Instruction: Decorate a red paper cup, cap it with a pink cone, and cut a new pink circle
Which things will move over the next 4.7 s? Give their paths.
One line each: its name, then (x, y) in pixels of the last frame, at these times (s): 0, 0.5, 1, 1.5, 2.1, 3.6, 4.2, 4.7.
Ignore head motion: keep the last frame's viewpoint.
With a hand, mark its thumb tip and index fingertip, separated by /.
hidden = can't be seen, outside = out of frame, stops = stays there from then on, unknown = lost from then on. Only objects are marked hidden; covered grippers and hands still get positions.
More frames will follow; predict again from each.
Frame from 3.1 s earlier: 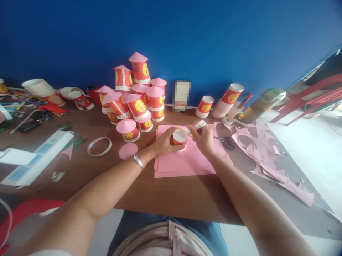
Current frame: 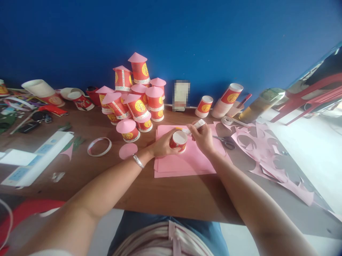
white glue tube: (197, 125) (196, 126) (201, 120) (194, 121) (190, 134) (189, 150) (202, 135) (206, 130)
left hand: (183, 150)/(185, 134) (183, 150)/(185, 135) (184, 150)/(181, 127) (186, 135)/(183, 118) (183, 140)/(182, 134) (184, 158)/(173, 155) (173, 160)/(167, 147) (141, 147)/(143, 144)
right hand: (185, 124)/(192, 130) (183, 125)/(190, 131) (200, 116)/(200, 123) (193, 122)/(192, 123) (206, 133)/(200, 133) (197, 157)/(195, 151) (206, 141)/(207, 138) (207, 132)/(209, 132)

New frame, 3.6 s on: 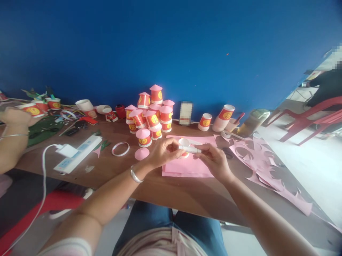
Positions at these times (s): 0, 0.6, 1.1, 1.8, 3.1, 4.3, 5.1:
white glue tube: (190, 149) (201, 141) (206, 139) (203, 133) (195, 137) (198, 139) (198, 139)
left hand: (186, 153)/(178, 152) (178, 157)/(175, 148) (154, 149)/(155, 147) (178, 140)/(184, 138) (185, 140)/(184, 137) (152, 150)/(154, 147) (144, 163)/(141, 157)
right hand: (195, 152)/(195, 150) (204, 145)/(205, 144) (207, 140)/(209, 141) (203, 136)/(204, 138) (195, 141)/(194, 140) (199, 151)/(193, 143) (198, 150)/(194, 143)

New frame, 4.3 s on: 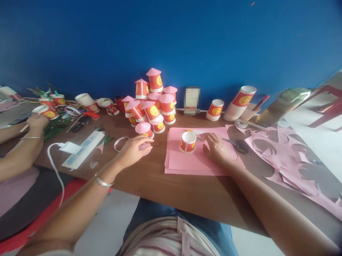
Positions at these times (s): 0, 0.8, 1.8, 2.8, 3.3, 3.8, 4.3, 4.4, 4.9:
pink paper cone: (145, 147) (146, 153) (174, 133) (190, 136) (189, 137) stops
left hand: (152, 147)/(154, 143) (146, 159)/(142, 152) (170, 131)/(169, 123) (184, 133)/(181, 130) (183, 133)/(180, 130) (184, 133)/(182, 132) (185, 133)/(183, 135) stops
right hand: (206, 145)/(199, 136) (205, 144)/(201, 136) (201, 144)/(197, 137) (199, 138)/(205, 148) (197, 136)/(202, 146) (196, 138)/(200, 146) stops

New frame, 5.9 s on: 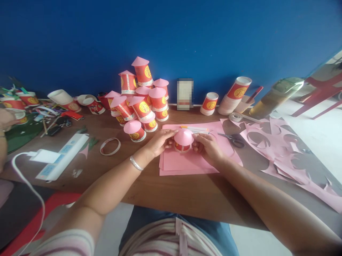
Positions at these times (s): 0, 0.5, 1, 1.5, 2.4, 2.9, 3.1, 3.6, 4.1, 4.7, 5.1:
left hand: (180, 131)/(175, 136) (180, 130)/(175, 136) (180, 131)/(174, 137) (180, 132)/(175, 136) (180, 137)/(184, 126) (182, 139)/(185, 129) (182, 140)/(184, 123) (184, 141)/(184, 124) stops
right hand: (192, 134)/(196, 143) (191, 134)/(194, 143) (191, 134)/(194, 142) (191, 135)/(194, 143) (187, 140)/(184, 128) (185, 141)/(183, 129) (187, 141)/(187, 124) (186, 141)/(189, 123) (186, 140)/(188, 125) stops

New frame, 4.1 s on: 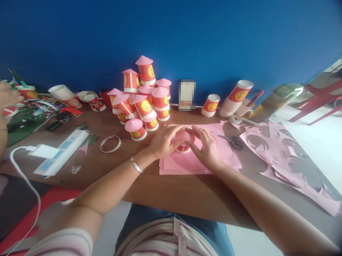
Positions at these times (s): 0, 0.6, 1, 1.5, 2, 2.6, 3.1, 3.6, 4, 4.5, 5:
left hand: (186, 141)/(187, 127) (185, 141)/(187, 125) (185, 141)/(187, 126) (185, 140)/(186, 126) (179, 131)/(180, 120) (178, 130)/(182, 125) (185, 141)/(184, 124) (183, 146)/(182, 121) (190, 155)/(188, 134) (194, 155)/(188, 137) (191, 161)/(189, 133)
right hand: (187, 140)/(189, 126) (187, 141)/(189, 126) (187, 141)/(189, 126) (189, 140)/(191, 127) (193, 136)/(195, 122) (194, 134)/(196, 123) (188, 139)/(192, 124) (189, 141)/(193, 124) (185, 145)/(189, 124) (180, 147)/(182, 127) (191, 141)/(192, 124)

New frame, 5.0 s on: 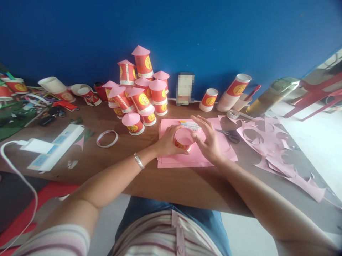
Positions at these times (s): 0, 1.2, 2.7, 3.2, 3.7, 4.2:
left hand: (189, 154)/(187, 127) (187, 144)/(185, 121) stops
right hand: (189, 134)/(190, 118) (192, 136)/(196, 119) (192, 130)/(192, 120) (188, 137)/(184, 128) stops

